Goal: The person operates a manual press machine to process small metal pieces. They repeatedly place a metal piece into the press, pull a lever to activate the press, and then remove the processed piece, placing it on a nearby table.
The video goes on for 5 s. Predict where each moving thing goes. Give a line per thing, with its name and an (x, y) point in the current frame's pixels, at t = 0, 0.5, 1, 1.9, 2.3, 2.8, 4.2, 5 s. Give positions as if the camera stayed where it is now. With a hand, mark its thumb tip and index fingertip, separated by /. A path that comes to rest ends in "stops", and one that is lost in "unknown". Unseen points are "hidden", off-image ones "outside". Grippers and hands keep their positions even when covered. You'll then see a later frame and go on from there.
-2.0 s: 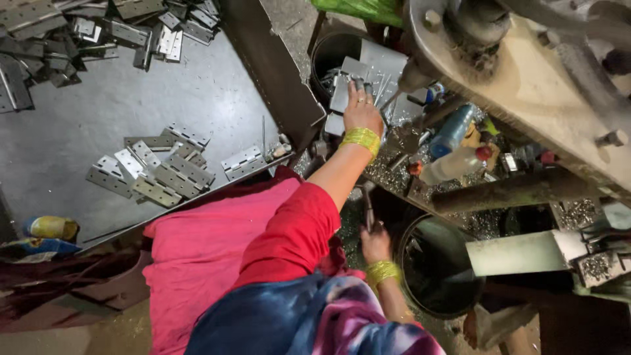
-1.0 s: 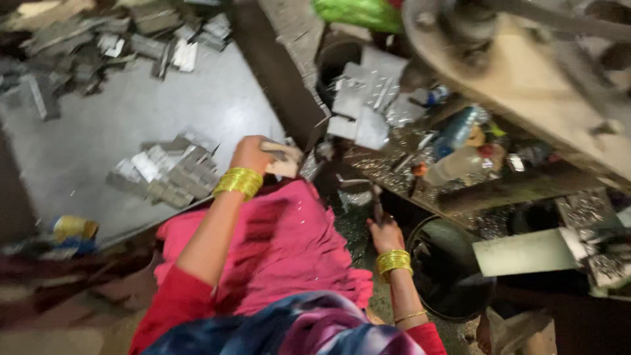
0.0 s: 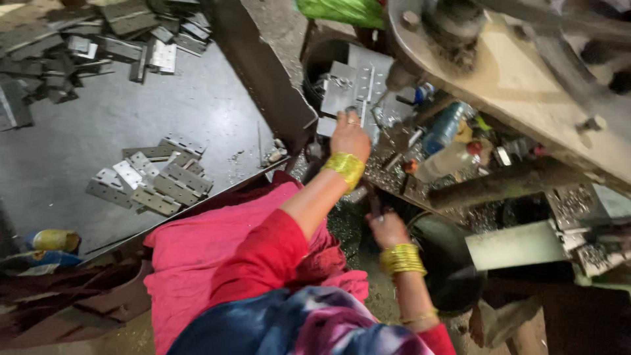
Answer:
bent metal press lever: (374, 200) (375, 196) (366, 208) (374, 181) (375, 196) (365, 209) (374, 194) (373, 202)
steel hinge: (367, 89) (371, 73) (373, 59) hidden hidden hidden hidden hidden
steel hinge: hidden hidden hidden (361, 129) (362, 118) (362, 116) (352, 95) (347, 82)
left hand: (363, 144)/(353, 140) (360, 116)/(355, 109) (365, 113)/(362, 100) (357, 151)/(356, 140) (369, 129)/(364, 132) (363, 138)/(355, 133) (359, 130)/(354, 121) (358, 115)/(357, 109)
right hand: (364, 220)/(375, 215) (369, 217)/(379, 212) (358, 224)/(375, 216) (373, 190)/(390, 182) (365, 209)/(380, 206) (362, 219)/(375, 216) (367, 218)/(377, 216) (367, 219)/(374, 223)

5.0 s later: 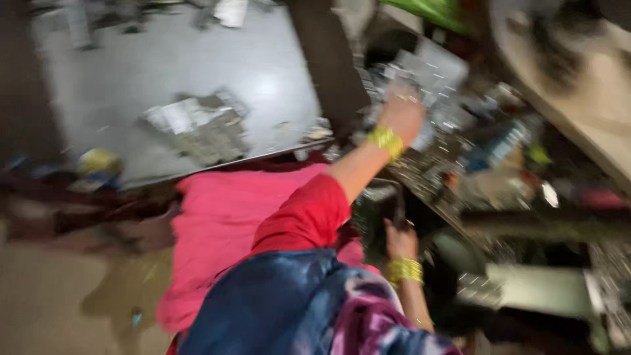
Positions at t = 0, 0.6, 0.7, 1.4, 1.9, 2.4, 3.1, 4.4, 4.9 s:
bent metal press lever: (400, 205) (407, 190) (413, 184) (413, 184) (408, 185) (393, 208) (387, 210) (414, 187) (390, 207)
steel hinge: (200, 151) (206, 146) (224, 133) (372, 118) (416, 125) (437, 80) (448, 62) (446, 56) (446, 56)
left hand: (412, 114)/(412, 107) (233, 135)/(220, 117) (246, 130)/(236, 115) (343, 132)/(364, 123) (401, 143)/(396, 131) (411, 136)/(402, 125) (414, 120)/(410, 108) (422, 139)/(419, 121) (411, 139)/(400, 132)
right hand: (389, 220)/(394, 226) (407, 218)/(421, 209) (406, 280)/(391, 259) (390, 204)/(400, 182) (409, 212)/(413, 207) (386, 220)/(398, 220) (382, 223)/(393, 228) (417, 186)/(449, 181) (382, 217)/(393, 219)

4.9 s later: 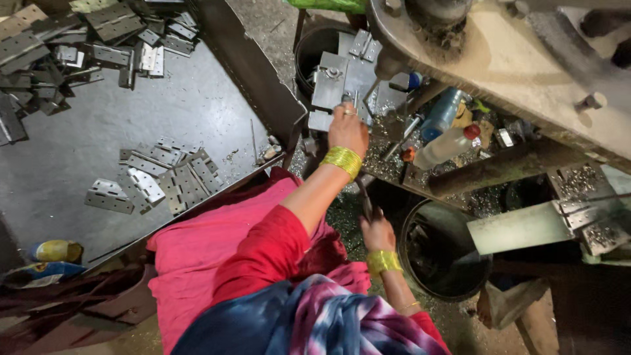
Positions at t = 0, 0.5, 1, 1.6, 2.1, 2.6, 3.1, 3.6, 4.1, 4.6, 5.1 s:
bent metal press lever: (365, 198) (366, 198) (372, 192) (367, 199) (370, 180) (371, 183) (368, 195) stops
steel hinge: (356, 106) (354, 106) (355, 92) (355, 79) hidden hidden hidden hidden hidden hidden hidden
steel hinge: hidden hidden hidden (178, 188) (178, 188) (175, 184) (354, 114) (359, 81) (363, 67) (362, 49) hidden
left hand: (362, 128)/(350, 125) (355, 129)/(348, 128) (359, 115)/(352, 112) (361, 103)/(355, 88) (245, 163)/(228, 153) (181, 184)/(182, 180) (364, 146)/(360, 135) (359, 129)/(349, 128) (359, 124)/(350, 108) (352, 110)/(344, 93) (356, 103)/(358, 86)
right hand: (361, 209)/(373, 208) (363, 209)/(373, 195) (365, 209)/(375, 209) (368, 210)/(378, 207) (368, 199)/(382, 193) (364, 206)/(382, 201) (361, 210)/(371, 199) (357, 213)/(367, 206) (359, 209)/(371, 207) (360, 213)/(370, 200) (354, 217)/(369, 212)

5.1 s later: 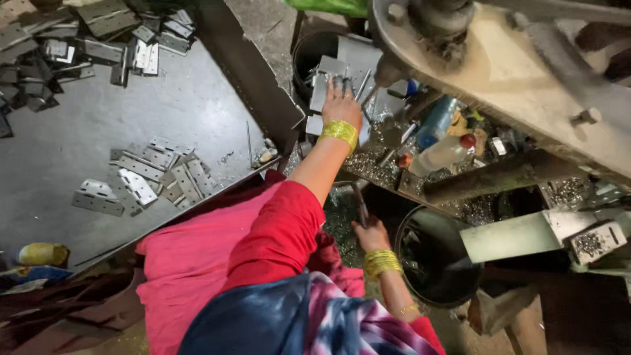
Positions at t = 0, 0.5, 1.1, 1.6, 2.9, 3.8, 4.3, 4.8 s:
bent metal press lever: (361, 205) (368, 174) (365, 173) (364, 196) (371, 189) (367, 190) stops
steel hinge: hidden (346, 133) (348, 127) (351, 116) (348, 87) hidden hidden hidden
steel hinge: hidden (193, 177) (193, 177) (193, 177) (193, 177) (188, 173) (280, 156) (350, 131)
left hand: (353, 109)/(355, 92) (339, 153)/(346, 145) (345, 142)/(338, 136) (352, 134)/(342, 123) (352, 119)/(348, 104) (199, 183)/(184, 161) (274, 155)/(271, 136) (349, 152)/(341, 148)
right hand: (348, 223)/(363, 218) (379, 166)/(419, 153) (363, 181)/(381, 177) (360, 211)/(367, 209) (362, 213)/(369, 214) (366, 215)/(380, 215) (357, 197)/(367, 199) (353, 200)/(370, 181)

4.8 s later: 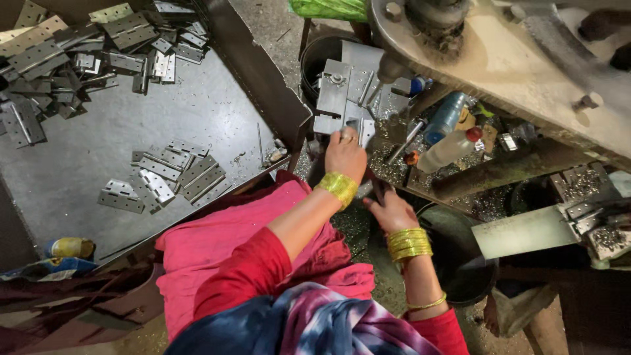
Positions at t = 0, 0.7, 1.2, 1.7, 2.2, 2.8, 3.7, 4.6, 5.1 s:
bent metal press lever: (377, 184) (378, 190) (373, 198) (373, 204) (376, 201) (382, 181) (378, 193) (375, 199) (378, 194)
steel hinge: (359, 130) (363, 81) (366, 69) (368, 58) hidden hidden hidden hidden hidden
steel hinge: hidden hidden hidden hidden hidden (367, 118) (359, 113) (360, 105) (350, 96)
left hand: (358, 152)/(351, 148) (368, 136)/(355, 131) (365, 129)/(354, 115) (365, 118)/(360, 100) (363, 108)/(360, 94) (390, 118)/(388, 107) (362, 135)/(354, 128) (361, 127)/(355, 118) (359, 150)/(354, 122)
right hand: (363, 199)/(380, 179) (369, 210)/(382, 199) (368, 213)/(379, 212) (371, 213)/(385, 209) (366, 216)/(379, 216) (387, 176)/(410, 163) (367, 214)/(378, 205) (376, 206)/(388, 207) (369, 210)/(379, 205)

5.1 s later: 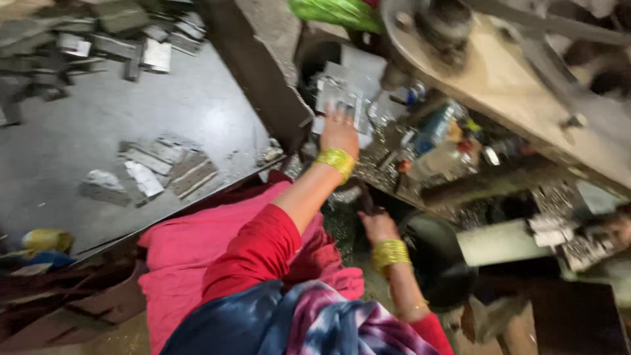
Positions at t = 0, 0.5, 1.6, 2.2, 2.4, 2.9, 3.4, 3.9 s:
steel hinge: (191, 175) (191, 175) (191, 175) (197, 160) (220, 146) (360, 128) (355, 123) (362, 86)
left hand: (351, 155)/(347, 127) (353, 136)/(349, 119) (333, 149)/(338, 136) (185, 160)/(188, 154) (213, 155)/(217, 148) (350, 135)/(354, 136) (354, 147)/(345, 147) (359, 137)/(350, 124)
right hand: (356, 214)/(366, 210) (356, 215)/(364, 215) (362, 212)/(372, 216) (366, 214)/(379, 216) (364, 208)/(377, 206) (355, 211)/(367, 207) (362, 201)/(378, 199) (362, 213)/(372, 208)

